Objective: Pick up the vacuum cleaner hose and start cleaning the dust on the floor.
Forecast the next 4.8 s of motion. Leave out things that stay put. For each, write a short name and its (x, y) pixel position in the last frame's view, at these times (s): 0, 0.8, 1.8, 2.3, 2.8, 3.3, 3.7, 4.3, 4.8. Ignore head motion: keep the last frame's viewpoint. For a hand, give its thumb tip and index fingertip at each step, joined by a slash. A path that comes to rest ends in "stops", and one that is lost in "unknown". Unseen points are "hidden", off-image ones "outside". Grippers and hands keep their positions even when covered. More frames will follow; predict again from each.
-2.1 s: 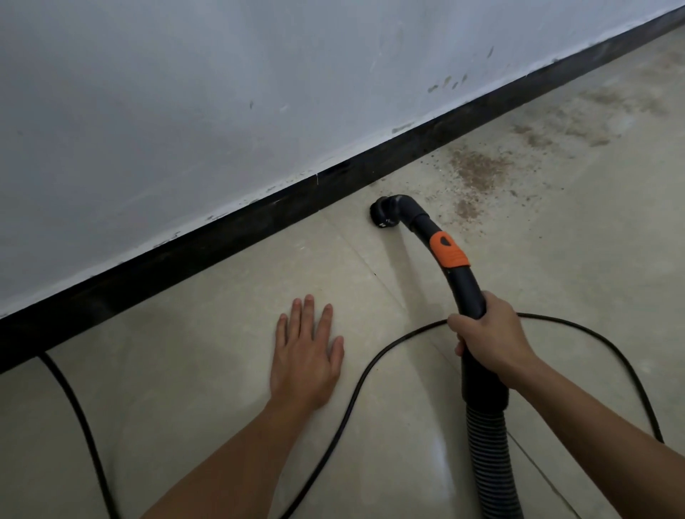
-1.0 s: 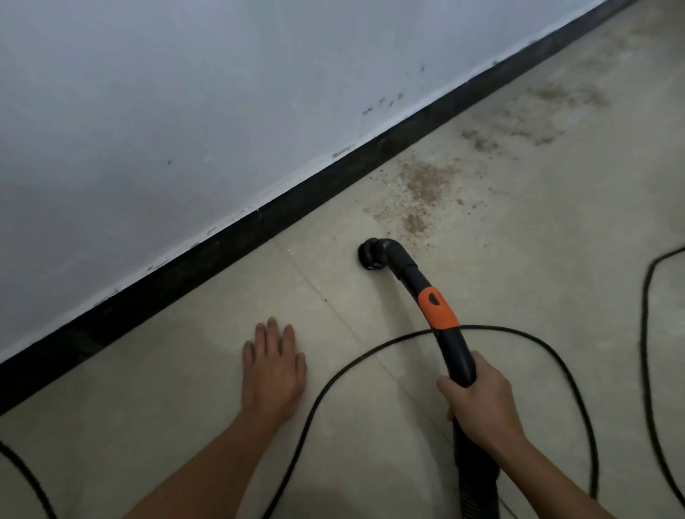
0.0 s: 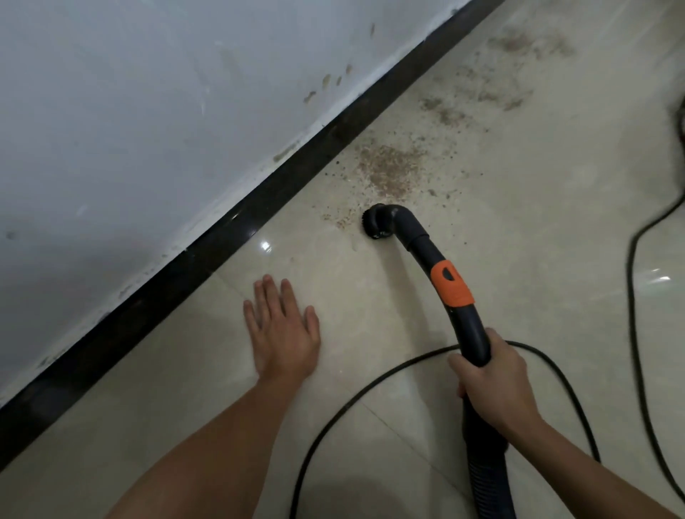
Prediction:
black vacuum hose with orange-tabbed handle and brush nozzle: (466, 319) (398, 267) (561, 401) (497, 350) (456, 294) (424, 243) (433, 239) (453, 301) (527, 287)
right hand: (454, 361)/(464, 357) (394, 309)/(400, 299) (528, 427)/(540, 447) (475, 386)/(486, 393) (438, 329)/(449, 333) (412, 276)/(420, 276) (427, 276)/(434, 274) (442, 340)/(452, 340) (501, 322)/(507, 327)

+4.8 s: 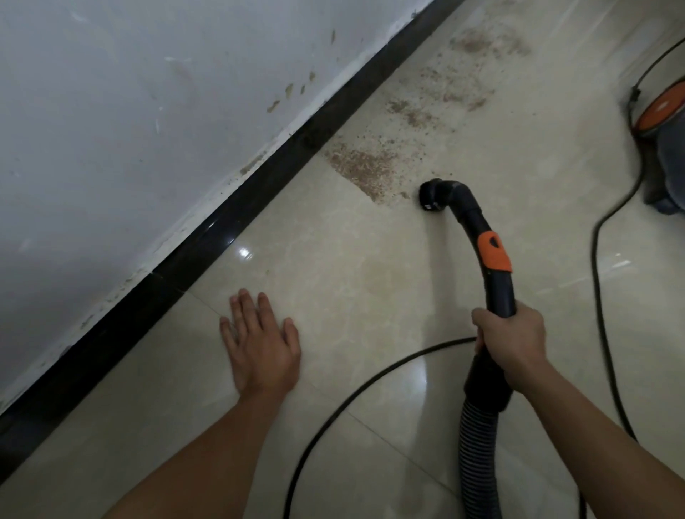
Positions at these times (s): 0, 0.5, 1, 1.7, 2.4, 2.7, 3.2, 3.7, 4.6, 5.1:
black vacuum hose with orange-tabbed handle and brush nozzle: (499, 284) (445, 261) (400, 210) (393, 219) (569, 273) (533, 235) (472, 226) (431, 177) (479, 192) (438, 151)
left hand: (284, 323)/(256, 301) (283, 321)/(256, 300) (283, 321)/(257, 300) (286, 321)/(259, 300) (334, 256)/(314, 232) (345, 229)/(321, 206) (346, 210)/(322, 193) stops
right hand: (477, 319)/(484, 323) (430, 295)/(437, 296) (387, 244)/(395, 242) (382, 254)/(391, 252) (548, 308)/(556, 311) (516, 270)/(524, 271) (464, 254)/(474, 250) (425, 204)/(435, 200) (470, 222)/(476, 222) (430, 181)/(436, 179)

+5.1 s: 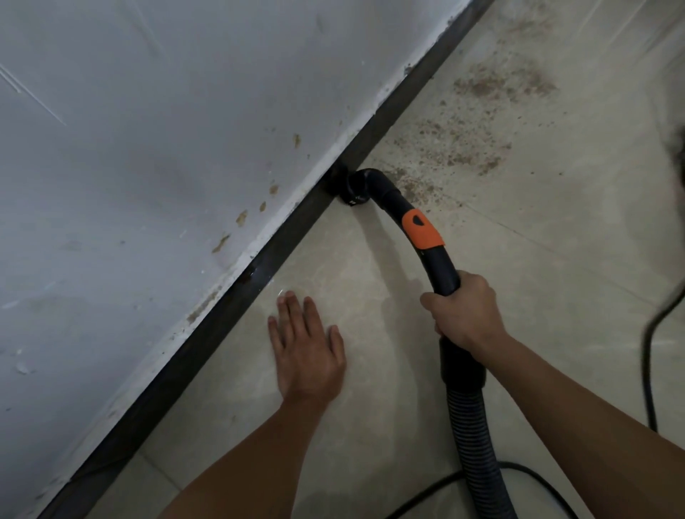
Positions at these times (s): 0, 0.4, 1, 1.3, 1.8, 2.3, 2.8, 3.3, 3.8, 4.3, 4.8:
black vacuum hose with orange-tabbed handle and brush nozzle: (438, 261) (550, 342) (513, 277) (488, 248) (490, 241) (500, 291) (647, 352) outside outside (661, 310) (650, 252)
left hand: (330, 329)/(302, 304) (330, 328)/(301, 304) (329, 328)/(301, 305) (329, 328)/(301, 303) (330, 328)/(302, 305) (329, 329)/(301, 306) (332, 330)/(303, 306) (342, 328)/(311, 306) (370, 287)/(347, 264) (382, 241)/(363, 219) (387, 208)/(366, 190)
right hand: (429, 300)/(437, 297) (535, 381)/(547, 383) (496, 314)/(506, 313) (472, 283)/(482, 282) (482, 279)/(490, 275) (489, 330)/(497, 329) (629, 392)/(643, 393) outside (671, 457)/outside (636, 342)/(648, 347) (639, 290)/(651, 287)

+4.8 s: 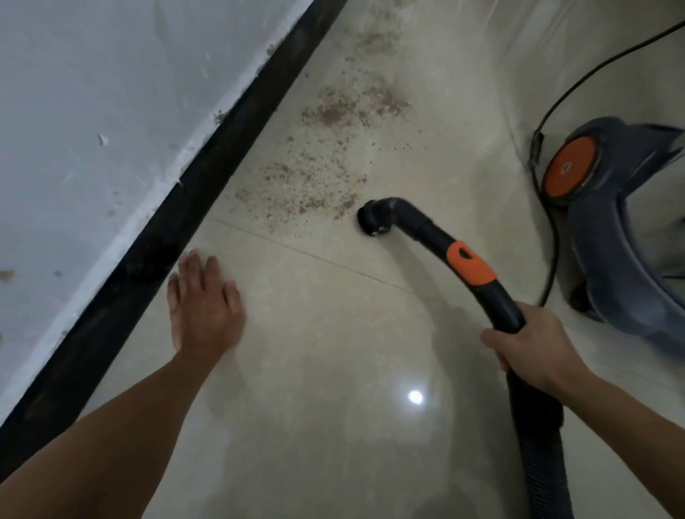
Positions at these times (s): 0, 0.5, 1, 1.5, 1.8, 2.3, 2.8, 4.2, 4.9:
black vacuum hose with orange-tabbed handle and brush nozzle: (495, 296) (475, 297) (427, 277) (344, 220) (390, 226) (387, 257) (426, 240) (375, 199) (346, 210)
left hand: (228, 284)/(205, 263) (226, 285)/(206, 263) (226, 280)/(204, 260) (226, 281)/(208, 261) (225, 282)/(208, 265) (226, 283)/(208, 263) (228, 284)/(208, 265) (240, 273)/(225, 253) (241, 271)/(224, 251)
right hand: (491, 340)/(499, 337) (465, 339)/(473, 340) (422, 312)/(430, 305) (348, 258)/(354, 253) (397, 264)/(397, 253) (392, 293)/(390, 280) (431, 276)/(435, 264) (379, 237)/(384, 234) (356, 247)/(357, 238)

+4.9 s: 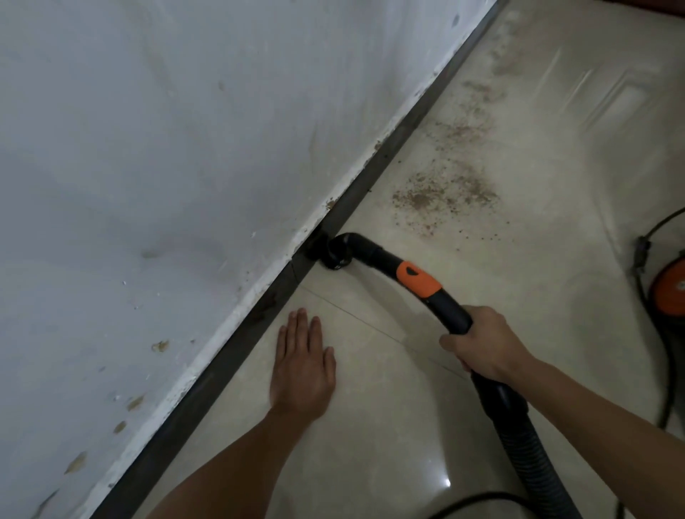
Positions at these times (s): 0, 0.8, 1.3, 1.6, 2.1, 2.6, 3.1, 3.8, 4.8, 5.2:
black vacuum hose with orange-tabbed handle and brush nozzle: (442, 305) (546, 313) (490, 233) (463, 226) (483, 259) (655, 359) (608, 307) (556, 242) (579, 244) (544, 256)
left hand: (328, 346)/(312, 321) (355, 310)/(337, 288) (355, 309)/(338, 288) (355, 310)/(338, 291) (356, 310)/(338, 288) (355, 312)/(336, 295) (363, 306)/(341, 289) stops
right hand: (449, 344)/(452, 336) (538, 350)/(548, 353) (481, 267)/(488, 265) (461, 263)/(467, 261) (487, 295)/(492, 289) (637, 401)/(652, 409) (593, 347)/(602, 354) (543, 278)/(548, 279) (577, 285)/(585, 289) (540, 295)/(546, 296)

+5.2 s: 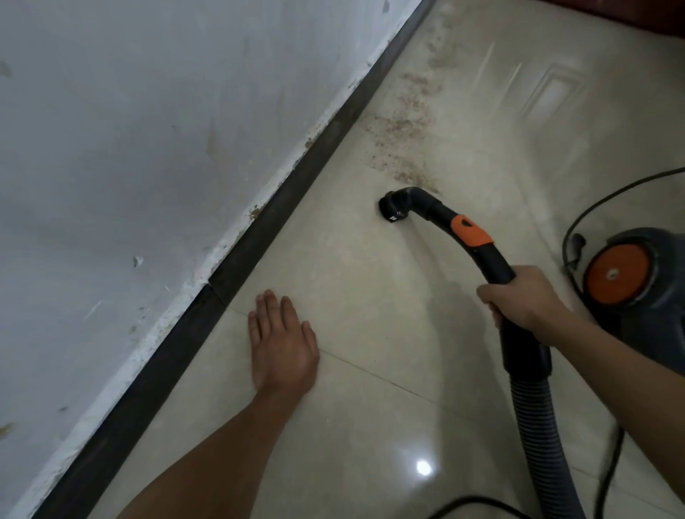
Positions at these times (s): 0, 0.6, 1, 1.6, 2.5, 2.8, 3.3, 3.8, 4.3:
black vacuum hose with orange-tabbed handle and brush nozzle: (487, 257) (540, 250) (507, 220) (479, 202) (439, 140) (428, 131) (501, 202) (450, 161) (540, 228)
left hand: (302, 323)/(280, 306) (311, 317)/(291, 298) (337, 261)/(312, 246) stops
right hand: (485, 298)/(491, 299) (529, 290)/(535, 290) (497, 255)/(503, 256) (474, 235)/(480, 233) (426, 170)/(435, 171) (420, 164)/(426, 164) (493, 234)/(499, 235) (440, 188)/(447, 188) (527, 259)/(534, 261)

